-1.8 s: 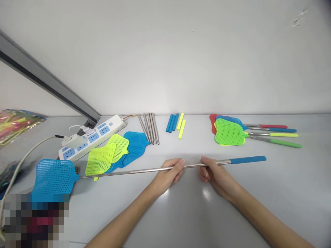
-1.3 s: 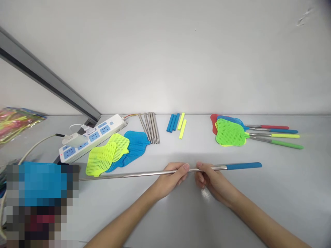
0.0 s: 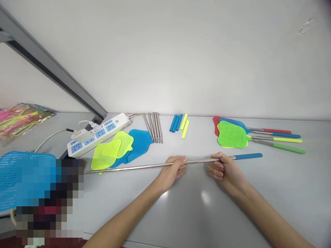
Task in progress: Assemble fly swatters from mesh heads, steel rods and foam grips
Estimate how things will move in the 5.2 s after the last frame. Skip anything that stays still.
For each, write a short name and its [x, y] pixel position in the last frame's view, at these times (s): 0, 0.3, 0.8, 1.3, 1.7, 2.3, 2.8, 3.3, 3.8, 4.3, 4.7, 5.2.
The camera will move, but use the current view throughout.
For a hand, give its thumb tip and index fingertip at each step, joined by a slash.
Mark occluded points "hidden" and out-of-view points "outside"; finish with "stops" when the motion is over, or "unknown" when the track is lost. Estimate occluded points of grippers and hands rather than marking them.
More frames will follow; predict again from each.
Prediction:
blue telescopic fly swatter: [142, 167] [141, 169] [143, 173] [146, 171] [149, 172] [151, 175] [152, 173] [153, 174] [155, 175] [156, 179] [155, 179] [157, 176]
left hand: [187, 158]/[177, 169] [187, 158]/[179, 170] [187, 158]/[180, 171] [188, 159]/[181, 175] [191, 159]/[186, 177] [194, 160]/[184, 176] [191, 159]/[180, 175] [189, 160]/[180, 175] [190, 161]/[181, 175] [191, 162]/[182, 178] [192, 163]/[182, 178] [190, 162]/[177, 176]
right hand: [213, 154]/[224, 167] [215, 153]/[226, 165] [215, 153]/[224, 168] [209, 155]/[216, 172] [209, 154]/[214, 170] [215, 152]/[223, 164] [223, 146]/[231, 157] [225, 146]/[233, 158] [225, 145]/[235, 160] [228, 143]/[237, 160] [229, 143]/[238, 159] [234, 141]/[241, 157]

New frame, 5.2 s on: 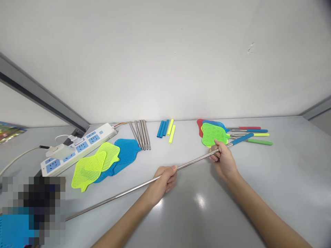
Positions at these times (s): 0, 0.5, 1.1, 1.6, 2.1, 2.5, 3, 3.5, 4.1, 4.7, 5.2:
blue telescopic fly swatter: [145, 184] [140, 196] [136, 197] [136, 193] [140, 181] [140, 177] [140, 177] [141, 178] [144, 184] [149, 178] [149, 181]
left hand: [176, 165]/[165, 181] [179, 171]/[168, 186] [183, 169]/[175, 186] [182, 166]/[175, 185] [178, 163]/[169, 181] [174, 161]/[163, 177] [177, 162]/[169, 178] [179, 160]/[172, 179] [183, 162]/[175, 179] [181, 161]/[172, 178] [182, 165]/[176, 181]
right hand: [215, 141]/[222, 155] [212, 143]/[219, 157] [201, 153]/[205, 166] [206, 149]/[214, 161] [215, 144]/[222, 154] [216, 144]/[222, 154] [217, 144]/[222, 157] [213, 148]/[218, 161] [217, 146]/[222, 157] [229, 140]/[232, 150] [232, 139]/[234, 150]

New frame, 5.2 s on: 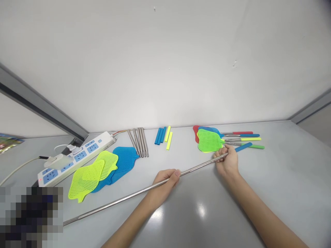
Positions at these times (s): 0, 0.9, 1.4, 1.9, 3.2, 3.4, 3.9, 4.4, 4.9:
blue telescopic fly swatter: [147, 189] [164, 165] [174, 159] [184, 156] [193, 152] [194, 153] [196, 153] [199, 156] [197, 167]
left hand: [179, 171]/[174, 188] [152, 157]/[156, 165] [132, 153]/[140, 159] [143, 156]/[147, 159] [153, 156]/[160, 156] [155, 156]/[162, 156] [155, 157]/[164, 156] [157, 159]/[167, 158] [158, 166]/[157, 179]
right hand: [226, 145]/[228, 156] [249, 143]/[252, 151] [263, 145]/[266, 150] [239, 140]/[244, 147] [211, 144]/[207, 148] [209, 146]/[204, 149] [208, 147]/[203, 150] [205, 149]/[201, 156] [195, 159]/[184, 166]

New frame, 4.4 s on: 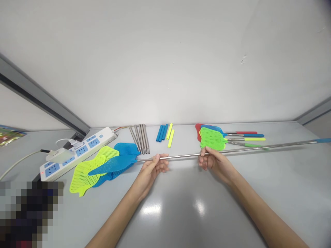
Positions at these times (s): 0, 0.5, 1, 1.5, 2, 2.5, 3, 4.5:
blue telescopic fly swatter: [202, 154] [199, 166] [200, 166] [202, 171] [205, 168] [218, 161] [221, 161] [218, 165]
left hand: [159, 156]/[168, 155] [160, 163]/[158, 176] [169, 165]/[165, 184] [174, 171]/[168, 193] [176, 171]/[174, 194] [162, 159]/[162, 179] [165, 162]/[165, 183] [165, 164]/[171, 183]
right hand: [208, 148]/[203, 155] [197, 157]/[185, 164] [199, 156]/[192, 170] [192, 162]/[188, 178] [191, 162]/[187, 177] [201, 153]/[194, 164] [201, 154]/[196, 168] [192, 161]/[186, 166]

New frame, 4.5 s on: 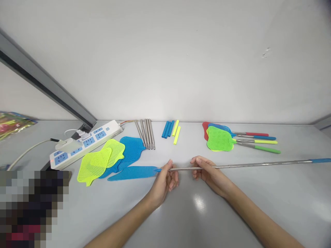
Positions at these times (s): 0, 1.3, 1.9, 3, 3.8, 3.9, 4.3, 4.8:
blue telescopic fly swatter: [227, 166] [233, 165] [236, 171] [240, 172] [238, 178] stops
left hand: [171, 161]/[176, 180] [159, 154]/[164, 165] [164, 158]/[170, 171] [167, 162]/[174, 176] [173, 167]/[179, 184] [174, 167]/[179, 185] [175, 167]/[180, 186] [172, 166]/[180, 182]
right hand: [199, 159]/[192, 164] [206, 153]/[201, 163] [203, 158]/[200, 169] [200, 161]/[196, 180] [195, 165]/[190, 185] [195, 165]/[190, 184] [194, 165]/[188, 184] [193, 164]/[186, 181]

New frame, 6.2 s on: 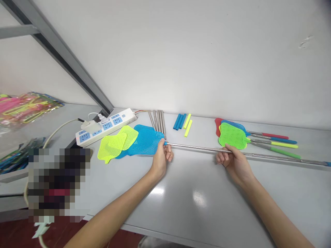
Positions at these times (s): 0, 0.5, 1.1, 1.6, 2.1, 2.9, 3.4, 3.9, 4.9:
blue telescopic fly swatter: [230, 152] [235, 156] [236, 156] [235, 157] [237, 166] [232, 161] [228, 163] [224, 161] [225, 170]
left hand: [164, 138]/[168, 152] [167, 138]/[168, 152] [169, 139]/[170, 154] [169, 141]/[171, 156] [174, 145]/[177, 161] [176, 148]/[179, 159] [187, 154]/[187, 167] [192, 160]/[189, 183] [192, 164]/[190, 187]
right hand: [227, 144]/[231, 160] [223, 149]/[231, 165] [225, 149]/[232, 166] [225, 150]/[230, 167] [214, 155]/[218, 171] [214, 152]/[212, 166] [212, 156]/[208, 170] [213, 154]/[219, 175] [206, 162]/[208, 183]

